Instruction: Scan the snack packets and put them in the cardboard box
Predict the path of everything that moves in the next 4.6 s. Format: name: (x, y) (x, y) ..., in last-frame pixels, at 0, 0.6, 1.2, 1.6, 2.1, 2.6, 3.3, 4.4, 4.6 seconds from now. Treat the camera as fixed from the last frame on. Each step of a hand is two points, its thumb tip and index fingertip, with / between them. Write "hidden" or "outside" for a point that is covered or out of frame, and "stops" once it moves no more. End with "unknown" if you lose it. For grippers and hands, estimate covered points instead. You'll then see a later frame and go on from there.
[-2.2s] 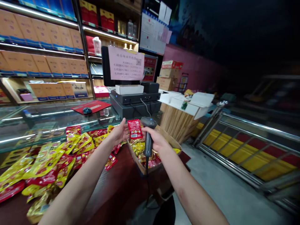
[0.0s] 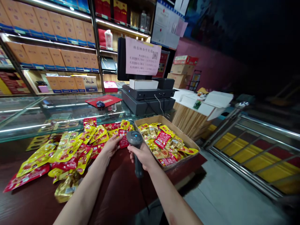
handheld barcode scanner: (136, 149) (134, 149) (135, 149) (136, 148) (154, 131) (161, 129) (135, 142) (136, 152) (136, 152)
red snack packet: (124, 139) (123, 139) (125, 140) (125, 139) (140, 128) (149, 135) (162, 143) stops
red snack packet: hidden hidden hidden hidden (129, 140) (129, 140) (127, 143) (130, 129) (130, 129)
left hand: (125, 136)/(123, 135) (126, 137)/(124, 136) (126, 137)/(124, 136) (126, 137)/(125, 136) (136, 115)/(145, 120) (134, 116)/(138, 121) (124, 140)/(125, 140) (128, 129)/(127, 127) (128, 130)/(127, 127)
right hand: (128, 146)/(129, 150) (126, 145)/(128, 149) (127, 145)/(129, 148) (128, 145)/(129, 145) (146, 124)/(145, 122) (154, 123)/(153, 122) (128, 140)/(128, 137) (129, 153)/(132, 154) (130, 153)/(132, 155)

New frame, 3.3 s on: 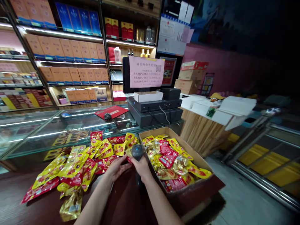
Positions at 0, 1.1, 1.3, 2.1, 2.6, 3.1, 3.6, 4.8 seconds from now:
handheld barcode scanner: (138, 160) (138, 171) (138, 171) (137, 173) (143, 168) (188, 165) (199, 165) (126, 168)
red snack packet: (129, 159) (133, 144) (133, 144) (133, 146) (134, 148) (164, 156) (176, 161) (176, 161)
left hand: (127, 156)/(129, 156) (131, 145)/(130, 142) (131, 145)/(130, 142) (130, 148)/(129, 145) (132, 150)/(131, 148) (161, 144)/(167, 152) (160, 142)/(163, 149) (113, 159)/(118, 161)
right hand: (131, 158)/(131, 153) (131, 172)/(134, 174) (131, 172)/(134, 174) (130, 173)/(132, 176) (135, 169)/(137, 160) (177, 158)/(177, 156) (189, 156)/(188, 157) (120, 163)/(120, 161)

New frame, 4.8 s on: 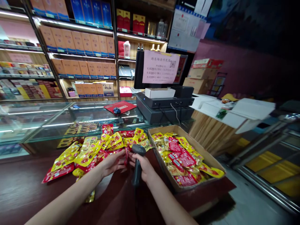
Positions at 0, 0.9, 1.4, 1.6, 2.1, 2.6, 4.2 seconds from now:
handheld barcode scanner: (138, 161) (153, 169) (153, 171) (154, 170) (153, 169) (165, 161) (139, 148)
red snack packet: (127, 156) (139, 162) (139, 163) (139, 162) (139, 162) (150, 157) (182, 143)
left hand: (125, 152)/(129, 154) (141, 160)/(139, 156) (141, 160)/(139, 156) (141, 160)/(139, 155) (141, 159)/(140, 155) (139, 136)/(149, 148) (121, 136)/(127, 140)
right hand: (133, 156)/(131, 153) (145, 165)/(146, 169) (145, 165)/(147, 172) (146, 164)/(148, 169) (145, 166)/(147, 171) (157, 155)/(157, 153) (133, 145)/(134, 144)

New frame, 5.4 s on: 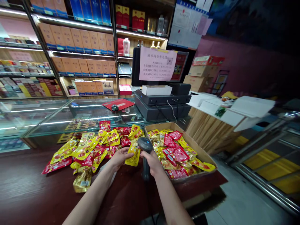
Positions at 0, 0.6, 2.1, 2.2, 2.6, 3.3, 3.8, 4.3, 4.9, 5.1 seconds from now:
handheld barcode scanner: hidden (143, 160) (194, 134) (190, 137) (150, 150) (143, 150) (145, 155) (143, 166) (142, 165) (145, 162)
yellow and gold snack packet: (133, 155) (130, 151) (139, 144) (139, 144) (139, 144) (135, 146) (131, 148) (129, 139) stops
left hand: (134, 154)/(134, 150) (132, 150)/(130, 147) (166, 112)/(170, 121) (161, 114)/(165, 124) (139, 123)/(142, 131) (140, 140)/(140, 140) (133, 148)/(133, 144) (131, 140)/(128, 138) (131, 140)/(130, 138) (132, 142)/(131, 139)

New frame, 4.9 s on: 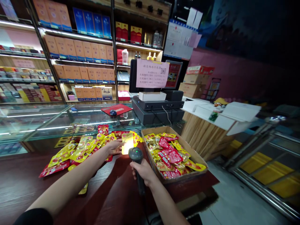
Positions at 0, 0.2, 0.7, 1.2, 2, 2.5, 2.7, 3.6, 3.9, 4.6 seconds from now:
handheld barcode scanner: (138, 166) (140, 162) (156, 145) (180, 134) (126, 143) (119, 145) (122, 149) (141, 158) (143, 159) (142, 146)
yellow and gold snack packet: (127, 144) (128, 144) (140, 139) (165, 141) (159, 142) stops
yellow snack packet: hidden hidden hidden hidden hidden hidden hidden (120, 142) (120, 143) (129, 145)
yellow snack packet with red picture: hidden hidden hidden hidden hidden hidden hidden (117, 164) (121, 174) (121, 174)
yellow and red snack packet: hidden hidden hidden hidden (94, 160) (94, 160) (99, 168) (103, 174) (104, 177) (104, 177)
left hand: (128, 142)/(127, 141) (129, 144)/(129, 142) (140, 126)/(146, 135) (155, 114)/(160, 123) (99, 124)/(105, 131) (102, 137)/(103, 140) (107, 146)/(106, 140) (129, 156)/(131, 144) (125, 145)/(127, 147) (130, 149)/(130, 147)
right hand: (130, 164)/(132, 167) (133, 161)/(133, 160) (150, 140)/(150, 138) (174, 129)/(175, 128) (119, 140)/(120, 140) (113, 143)/(114, 142) (116, 145)/(118, 143) (136, 154)/(136, 152) (137, 156)/(137, 153) (135, 144)/(135, 142)

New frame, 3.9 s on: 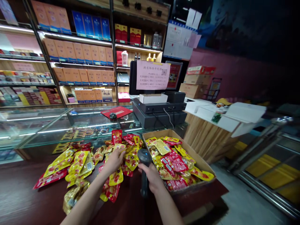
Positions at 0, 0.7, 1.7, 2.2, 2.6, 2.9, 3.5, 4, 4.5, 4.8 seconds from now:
handheld barcode scanner: (144, 168) (144, 154) (137, 159) (137, 159) (155, 154) (183, 155) (187, 160) (135, 160) (127, 162) (132, 162)
yellow snack packet: (120, 149) (130, 152) (128, 147) (128, 147) (140, 148) (162, 145) (175, 157) (186, 167) stops
left hand: (125, 151)/(127, 153) (130, 158)/(131, 154) (129, 148)/(127, 149) (130, 150)/(127, 149) (141, 143)/(142, 147) (159, 131)/(166, 145) (155, 128)/(162, 141) (110, 134)/(118, 144) (112, 142)/(117, 150) (123, 152)/(124, 150)
right hand: (138, 164)/(139, 161) (135, 152)/(136, 149) (128, 154)/(130, 160) (130, 155)/(131, 159) (148, 150)/(147, 147) (174, 149)/(173, 145) (178, 152)/(176, 149) (127, 158)/(128, 154) (121, 157)/(121, 156) (124, 159)/(124, 155)

